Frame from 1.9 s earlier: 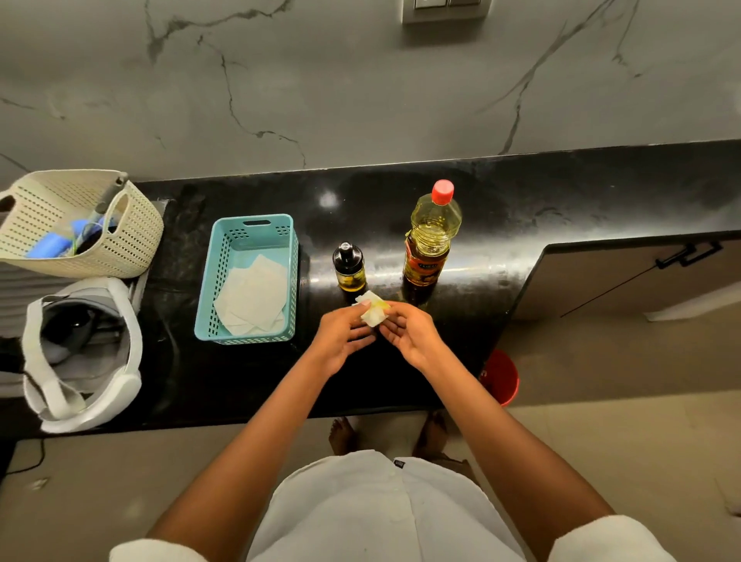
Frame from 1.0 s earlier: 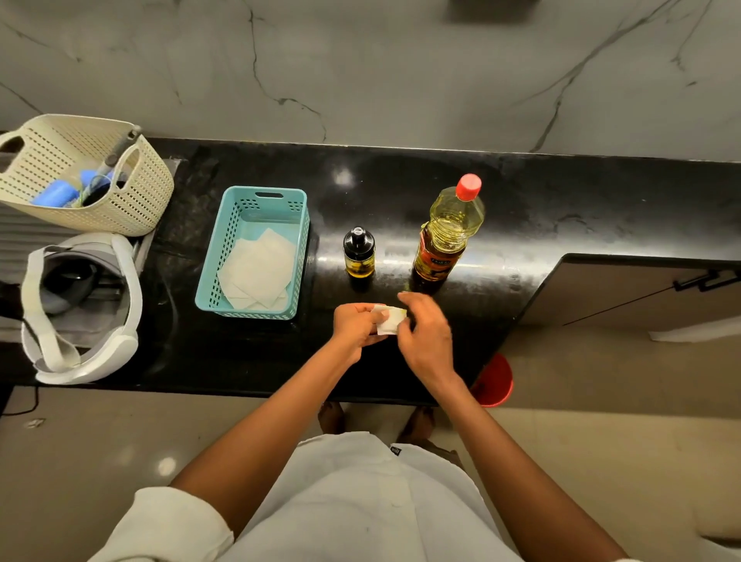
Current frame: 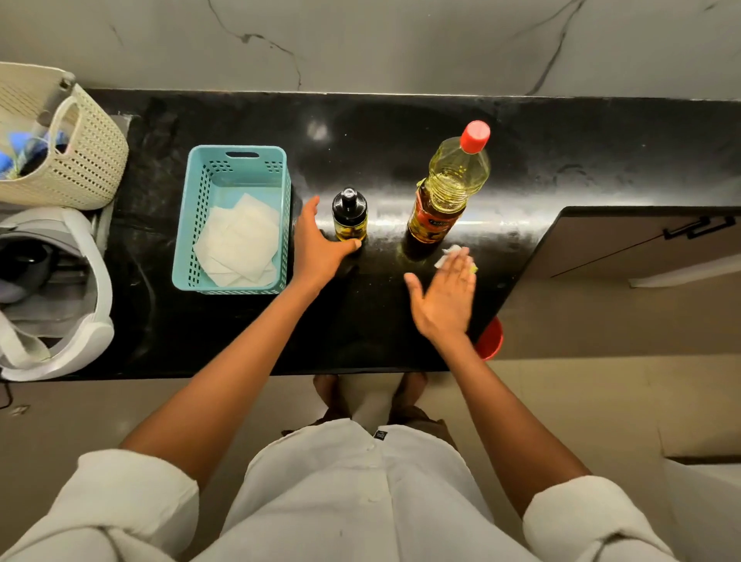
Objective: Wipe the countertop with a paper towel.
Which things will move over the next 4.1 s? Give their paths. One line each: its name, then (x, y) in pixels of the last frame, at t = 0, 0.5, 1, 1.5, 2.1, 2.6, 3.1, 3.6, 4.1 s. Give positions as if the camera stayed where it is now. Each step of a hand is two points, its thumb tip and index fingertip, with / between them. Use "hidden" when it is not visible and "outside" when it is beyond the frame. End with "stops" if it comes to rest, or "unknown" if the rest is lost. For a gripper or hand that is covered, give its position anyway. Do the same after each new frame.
folded white paper towel: (454, 260) (473, 290) (352, 297) (376, 211) (370, 217) (361, 213) (384, 227) (366, 303) (315, 294)
small oil bottle with black cap: (350, 218) (350, 217) (351, 214) (311, 181) (310, 186) (309, 183) (330, 191) (340, 203) (336, 204)
left hand: (358, 244)/(317, 203) (365, 237)/(338, 203) (367, 235)/(346, 202) (332, 201)/(307, 174) (334, 203)/(311, 177) (333, 202)/(309, 176) (352, 211)/(331, 184) (360, 225)/(341, 197) (355, 222)/(335, 194)
right hand: (402, 274)/(450, 256) (430, 312)/(475, 284) (323, 331)/(357, 286) (329, 245)/(376, 211) (322, 248)/(365, 217) (311, 258)/(350, 221) (357, 256)/(394, 224) (359, 337)/(387, 291) (286, 340)/(313, 292)

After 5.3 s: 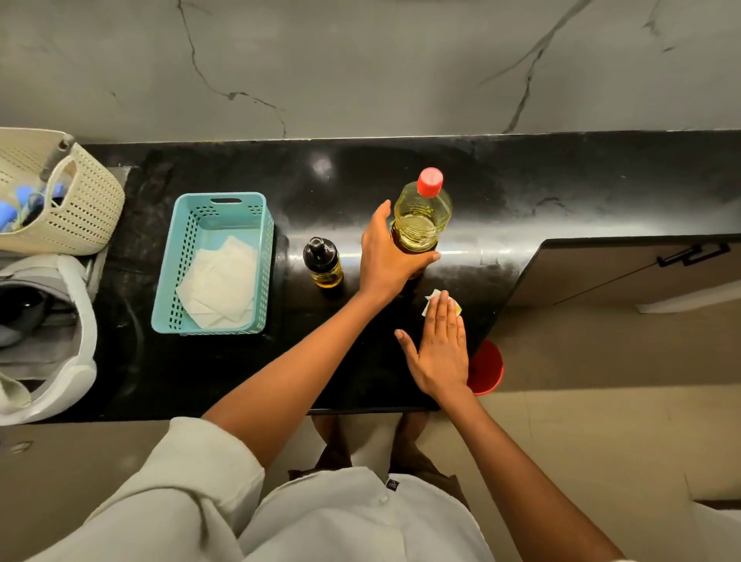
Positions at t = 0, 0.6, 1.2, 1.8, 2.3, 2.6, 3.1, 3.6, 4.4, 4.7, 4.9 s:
folded white paper towel: (440, 304) (472, 257) (443, 265) (374, 305) (395, 211) (391, 292) (359, 338) (397, 205) (332, 198) (391, 237) (438, 232)
large oil bottle with red cap: (419, 224) (379, 187) (352, 153) (323, 125) (327, 137) (352, 144) (379, 174) (349, 162) (258, 120) (285, 119) (344, 149)
left hand: (442, 256)/(391, 210) (409, 207)/(377, 179) (383, 178)/(347, 146) (361, 152)/(320, 120) (359, 163)/(321, 131) (381, 174)/(346, 143) (405, 204)/(372, 172) (383, 187)/(346, 156) (301, 142)/(252, 110) (331, 148)/(286, 116) (380, 180)/(343, 147)
right hand: (399, 329)/(439, 297) (429, 276)/(467, 253) (406, 297)/(436, 263) (371, 362)/(368, 308) (371, 269)/(388, 229) (391, 343)/(389, 292) (359, 392)/(364, 334) (372, 234)/(394, 204) (330, 233)/(329, 201) (395, 270)/(396, 235) (403, 269)/(421, 237)

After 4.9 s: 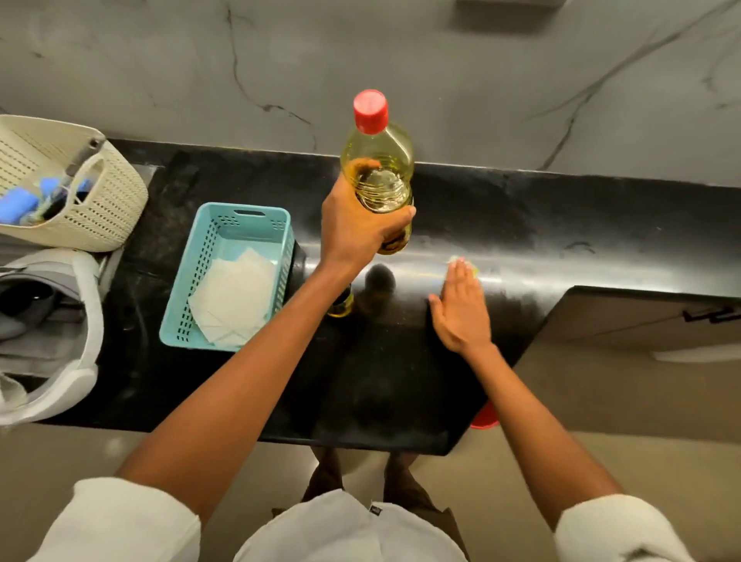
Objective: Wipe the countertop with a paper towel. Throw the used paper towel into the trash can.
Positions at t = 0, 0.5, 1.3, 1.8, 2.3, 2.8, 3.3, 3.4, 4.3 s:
folded white paper towel: (462, 267) (491, 300) (522, 302) (339, 404) (423, 363) (405, 408) (425, 396) (423, 397) (469, 388)
large oil bottle with red cap: (380, 180) (415, 239) (422, 242) stops
left hand: (414, 215)/(379, 177) (439, 266)/(412, 229) (443, 272)/(419, 231) (420, 329)/(383, 280) (353, 370)/(356, 351) (367, 382)/(375, 360) (424, 398)/(424, 377) (424, 394)/(428, 380) (461, 380)/(469, 375)
right hand: (422, 301)/(444, 269) (456, 320)/(490, 294) (485, 317)/(524, 298) (302, 455)/(323, 399) (382, 391)/(424, 355) (404, 456)/(397, 411) (438, 399)/(440, 390) (438, 398)/(440, 390) (482, 394)/(479, 376)

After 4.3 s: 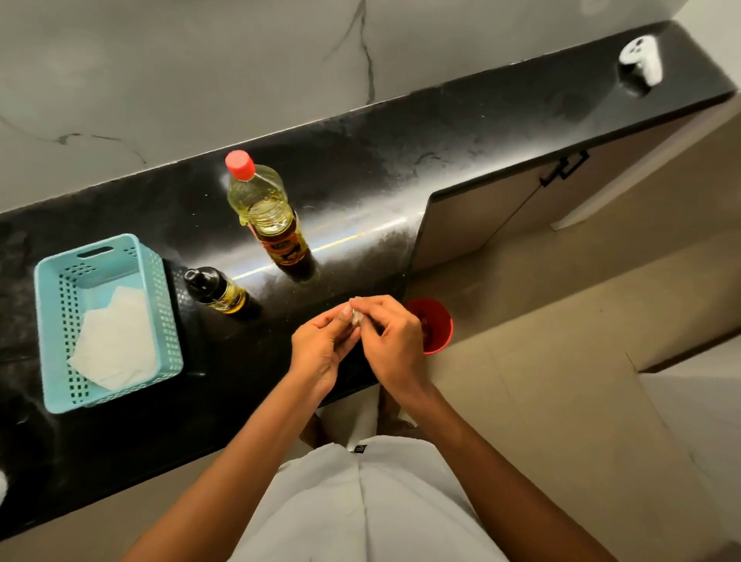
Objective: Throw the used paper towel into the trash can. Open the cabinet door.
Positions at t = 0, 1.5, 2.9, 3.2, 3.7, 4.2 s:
folded white paper towel: (355, 315) (471, 299) hidden hidden hidden hidden
left hand: (349, 312)/(355, 305) (450, 305)/(445, 298) (267, 293)/(274, 274) (226, 281)/(230, 258) unknown
right hand: (364, 314)/(355, 301) (477, 301)/(478, 301) (267, 292)/(248, 284) (219, 281)/(176, 273) unknown

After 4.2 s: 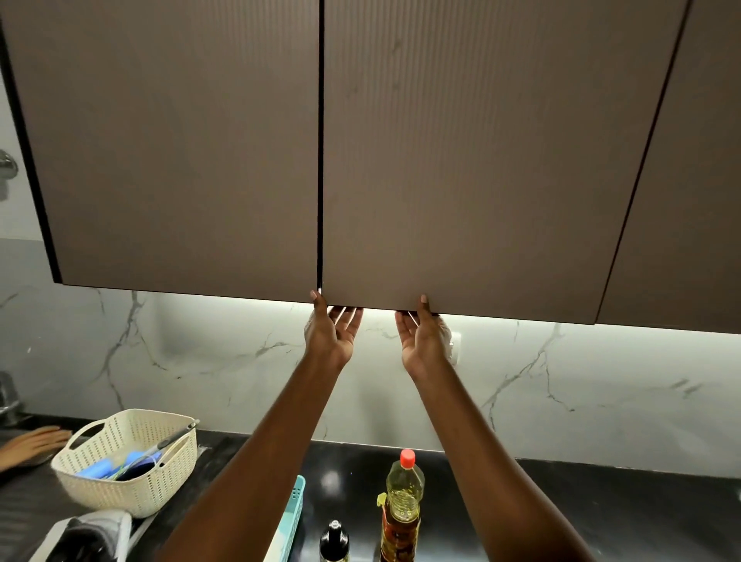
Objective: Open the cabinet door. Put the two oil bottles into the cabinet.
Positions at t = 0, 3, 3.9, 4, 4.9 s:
brown cabinet door: (486, 156) hidden (618, 319) (618, 319) hidden

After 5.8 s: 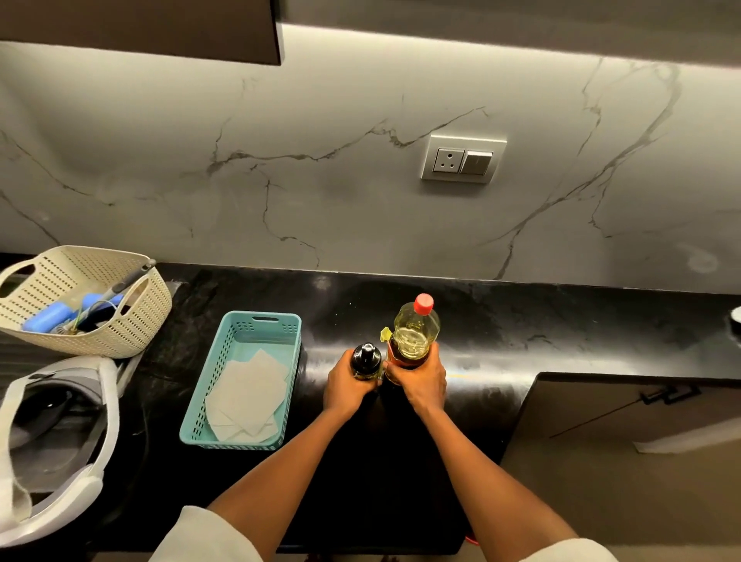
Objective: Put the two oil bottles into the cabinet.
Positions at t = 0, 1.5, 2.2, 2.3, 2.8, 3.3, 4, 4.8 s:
small oil bottle with black cap: (367, 364) (350, 338) (358, 326) (362, 332) (357, 350) (359, 359) (364, 354) (365, 363)
large oil bottle with red cap: (413, 336) (381, 330) (389, 313) (393, 320) (398, 341) stops
left hand: (382, 384)/(365, 357) (364, 367)/(360, 342) (367, 355)/(364, 323) (371, 363)/(366, 331) (366, 381)/(363, 345) (369, 390)/(368, 358) (373, 384)/(371, 353) (371, 391)/(370, 360)
right hand: (384, 361)/(416, 345) (366, 330)/(388, 329) (378, 339)/(390, 309) (380, 346)/(392, 313) (389, 379)/(409, 328) (420, 371)/(419, 356) (397, 383)/(402, 338) (385, 381)/(394, 338)

